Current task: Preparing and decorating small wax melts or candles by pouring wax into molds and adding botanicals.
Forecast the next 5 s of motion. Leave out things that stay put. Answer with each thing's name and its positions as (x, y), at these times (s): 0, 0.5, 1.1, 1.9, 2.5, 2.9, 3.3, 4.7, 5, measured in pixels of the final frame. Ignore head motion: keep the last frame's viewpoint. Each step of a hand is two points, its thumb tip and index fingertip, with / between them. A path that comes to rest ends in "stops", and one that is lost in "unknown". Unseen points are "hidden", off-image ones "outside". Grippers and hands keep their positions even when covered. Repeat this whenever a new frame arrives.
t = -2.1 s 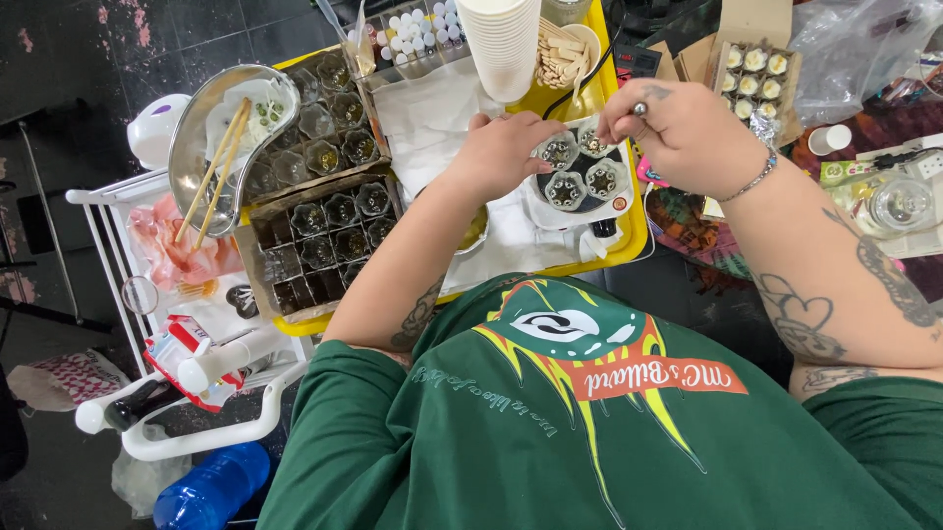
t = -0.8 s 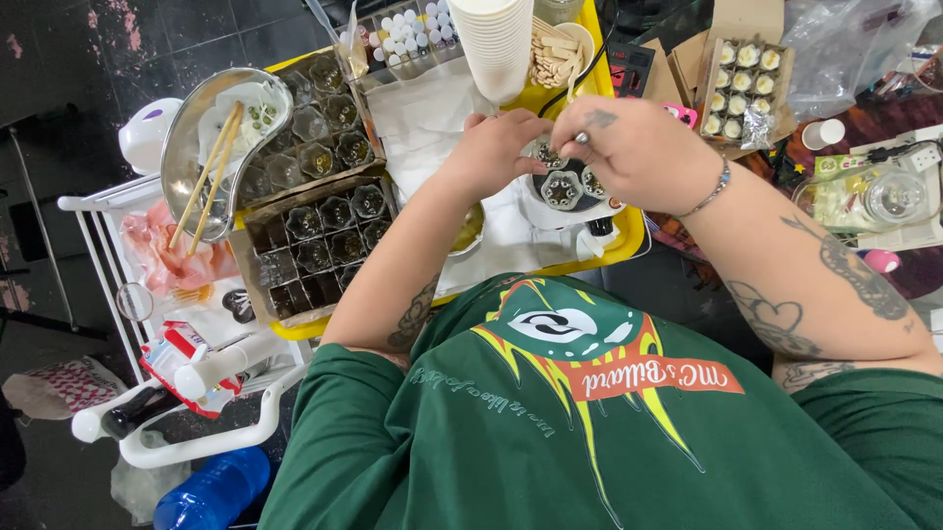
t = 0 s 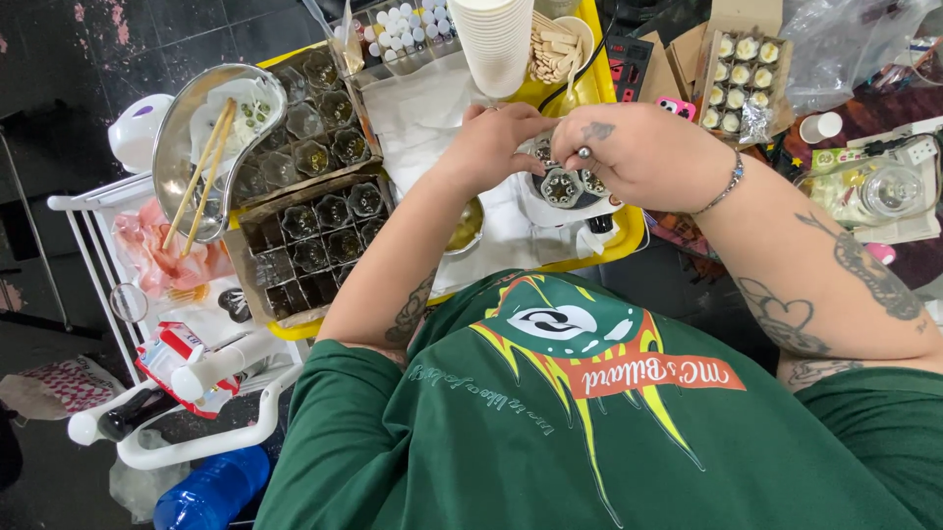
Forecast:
thin metal tool with ball end: (576, 153) (587, 159) (618, 130) (627, 137) (575, 137) (565, 130) (559, 128) (576, 132) (606, 118)
left hand: (541, 176)/(556, 123) (536, 172)/(560, 123) (537, 171)/(562, 122) (523, 184)/(563, 118) (562, 155)/(572, 142) (569, 150)/(571, 140) (567, 147)/(568, 143) (564, 150)/(560, 132) (526, 180)/(537, 112)
right hand: (570, 165)/(565, 158) (586, 170)/(576, 166) (613, 137)/(599, 141) (619, 140)/(607, 143) (576, 159)/(590, 100) (601, 239)/(635, 230) (607, 230)/(620, 234) (566, 146)/(563, 137) (597, 125)/(593, 127)

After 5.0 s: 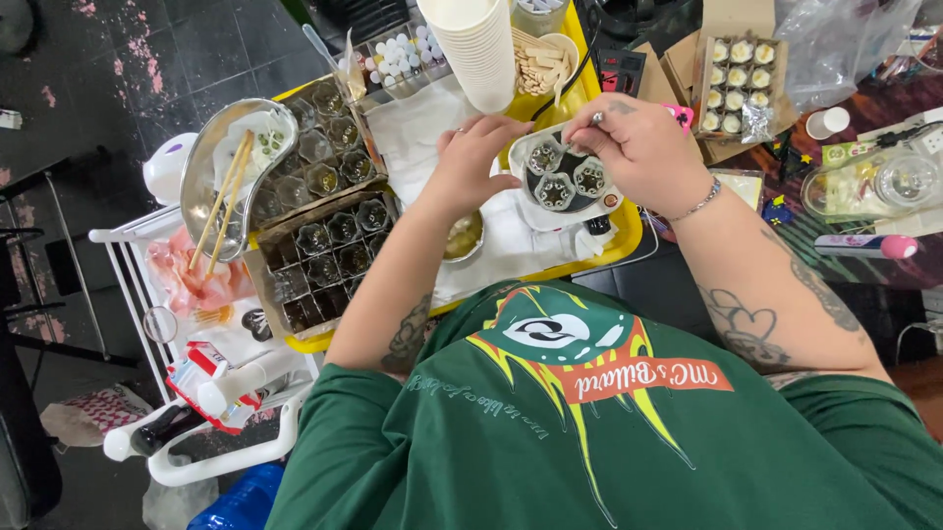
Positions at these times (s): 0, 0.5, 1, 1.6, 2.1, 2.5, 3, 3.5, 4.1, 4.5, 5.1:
thin metal tool with ball end: (586, 127) (591, 126) (586, 133) (581, 142) (592, 139) (591, 148) (596, 159) (596, 150) (623, 121) (607, 137) (630, 163)
left hand: (519, 189)/(525, 124) (530, 187)/(551, 127) (526, 180)/(550, 133) (531, 178)/(543, 134) (529, 177)/(542, 136) (527, 176)/(542, 136) (528, 176)/(541, 136) (527, 177)/(540, 137) (519, 179)/(540, 128) (530, 167)/(542, 133) (556, 211)/(527, 176)
right hand: (578, 135)/(575, 136) (583, 134)/(573, 134) (578, 141)/(571, 142) (577, 144)/(568, 143) (591, 150)/(574, 149) (595, 154)/(580, 153) (594, 162)/(585, 163) (597, 156)/(582, 154) (612, 122)/(601, 133) (594, 136)/(587, 140) (631, 167)/(608, 167)

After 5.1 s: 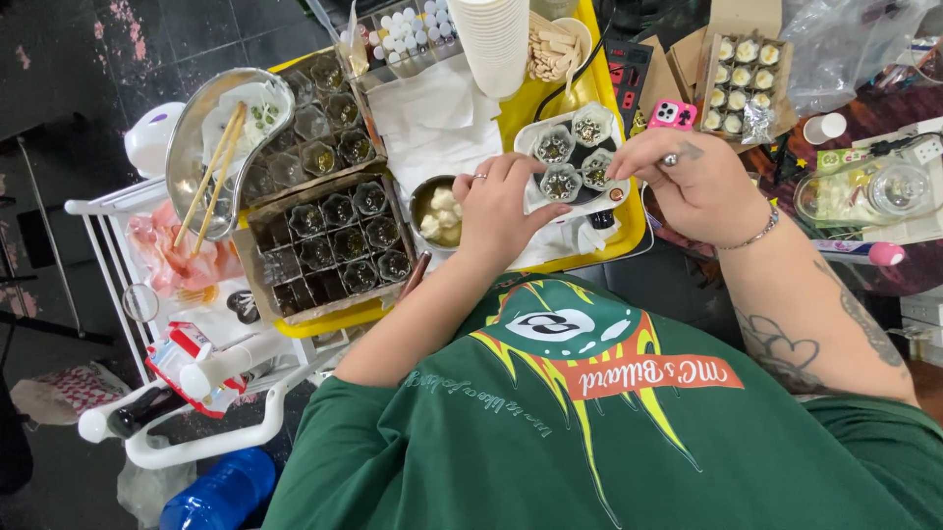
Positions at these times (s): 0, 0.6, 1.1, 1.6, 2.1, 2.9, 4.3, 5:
thin metal tool with ball end: (648, 163) (631, 162) (604, 174) (606, 176) (599, 181) (597, 180) (582, 179) (594, 177)
right hand: (647, 168)/(626, 167) (636, 165)/(614, 166) (605, 176)/(588, 176) (610, 181)/(589, 180) (595, 185)/(581, 182) (591, 184)/(577, 182) (570, 183)/(564, 184) (581, 179)/(571, 178)

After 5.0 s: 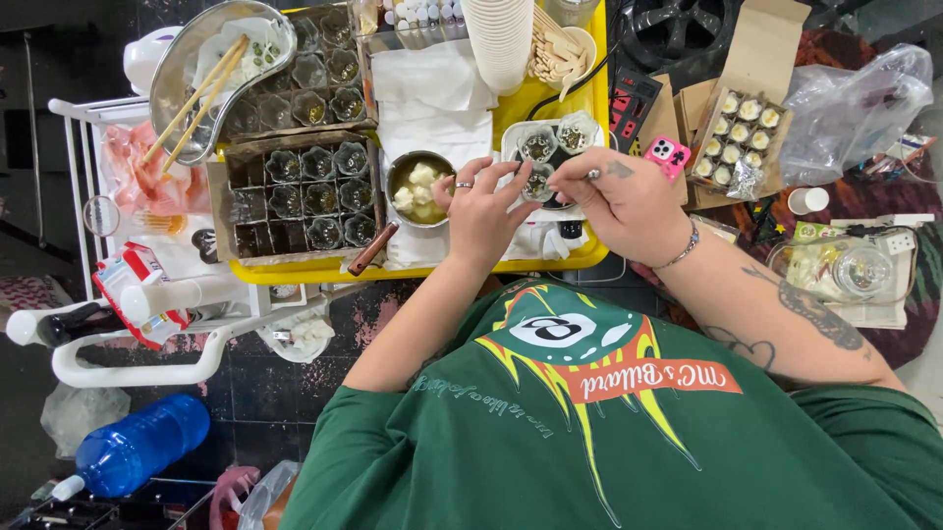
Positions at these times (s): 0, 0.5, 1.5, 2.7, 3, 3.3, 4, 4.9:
thin metal tool with ball end: (582, 177) (599, 136) (596, 132) (593, 146) (593, 148) (590, 150) (597, 152) (601, 161)
right hand: (570, 176)/(562, 173) (585, 139)/(580, 142) (586, 135)/(576, 139) (586, 154)/(577, 156) (587, 155)/(573, 157) (588, 159)/(575, 158) (596, 156)/(578, 160) (602, 163)/(584, 164)

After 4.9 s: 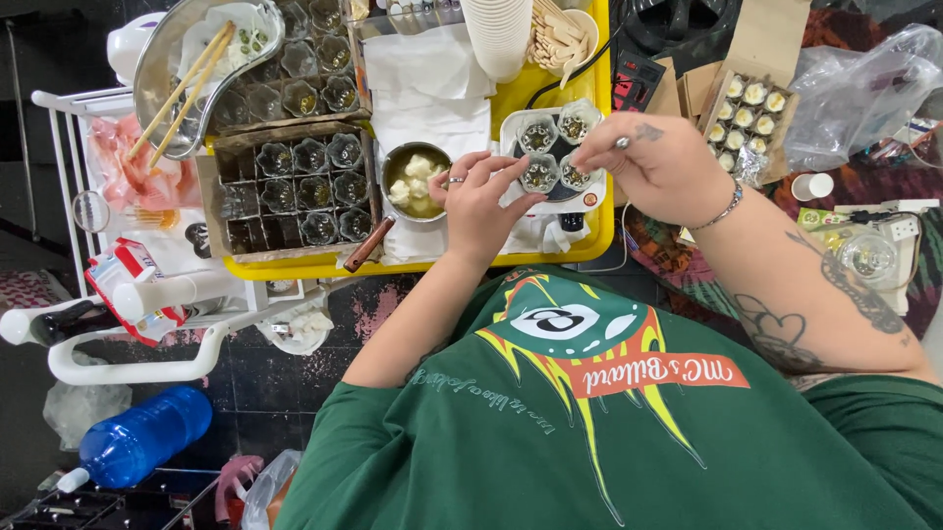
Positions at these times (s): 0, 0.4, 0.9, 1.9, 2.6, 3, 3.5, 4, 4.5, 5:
thin metal tool with ball end: (603, 152) (593, 157) (611, 133) (563, 131) (551, 148) (553, 162) (580, 152) (598, 153) (629, 152) (659, 143)
left hand: (541, 198)/(526, 162) (542, 197)/(526, 162) (542, 198)/(528, 161) (546, 196)/(521, 164) (545, 197)/(523, 168) (545, 197)/(523, 168) (546, 196)/(523, 165) (545, 197)/(524, 167) (546, 202)/(514, 161) (601, 199)/(576, 147)
right hand: (603, 154)/(586, 155) (597, 161)/(575, 161) (602, 135)/(593, 137) (561, 135)/(549, 130) (548, 158)/(535, 149) (550, 168)/(544, 161) (577, 164)/(569, 161) (589, 154)/(580, 158) (619, 151)/(613, 154) (676, 132)/(671, 132)

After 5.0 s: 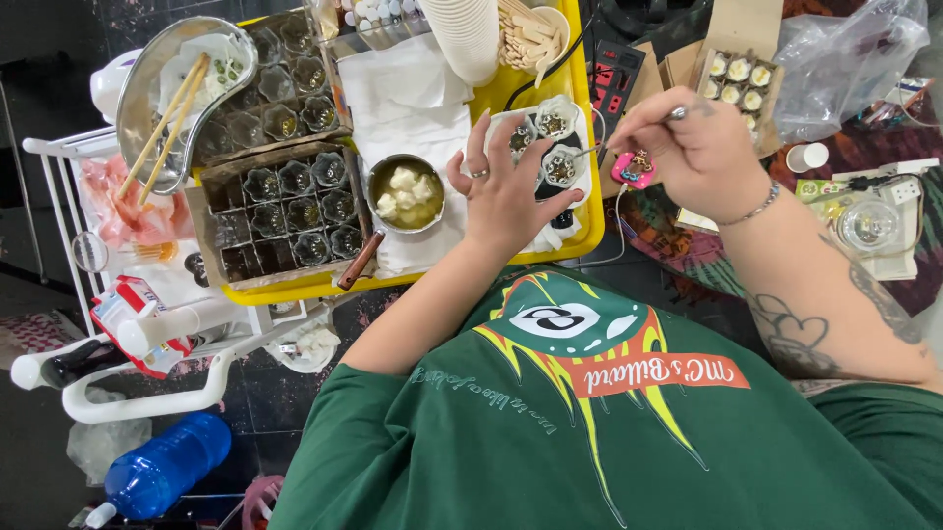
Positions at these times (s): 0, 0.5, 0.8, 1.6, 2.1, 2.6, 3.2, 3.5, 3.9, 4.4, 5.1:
thin metal tool with ball end: (626, 137) (623, 140) (616, 146) (606, 174) (591, 166) (588, 163) (591, 171) (600, 158) (604, 139) (593, 127) (566, 158)
left hand: (579, 195)/(547, 146) (580, 181)/(537, 155) (575, 180)/(537, 155) (574, 181)/(536, 162) (572, 180)/(537, 153) stops
right hand: (642, 124)/(636, 125) (632, 130)/(627, 133) (623, 144)/(612, 142) (597, 178)/(592, 168) (588, 168)/(581, 159) (584, 160)/(579, 153) (590, 166)/(581, 162) (600, 142)/(591, 142) (608, 125)/(598, 124) (591, 126)/(583, 121) (570, 165)/(558, 160)

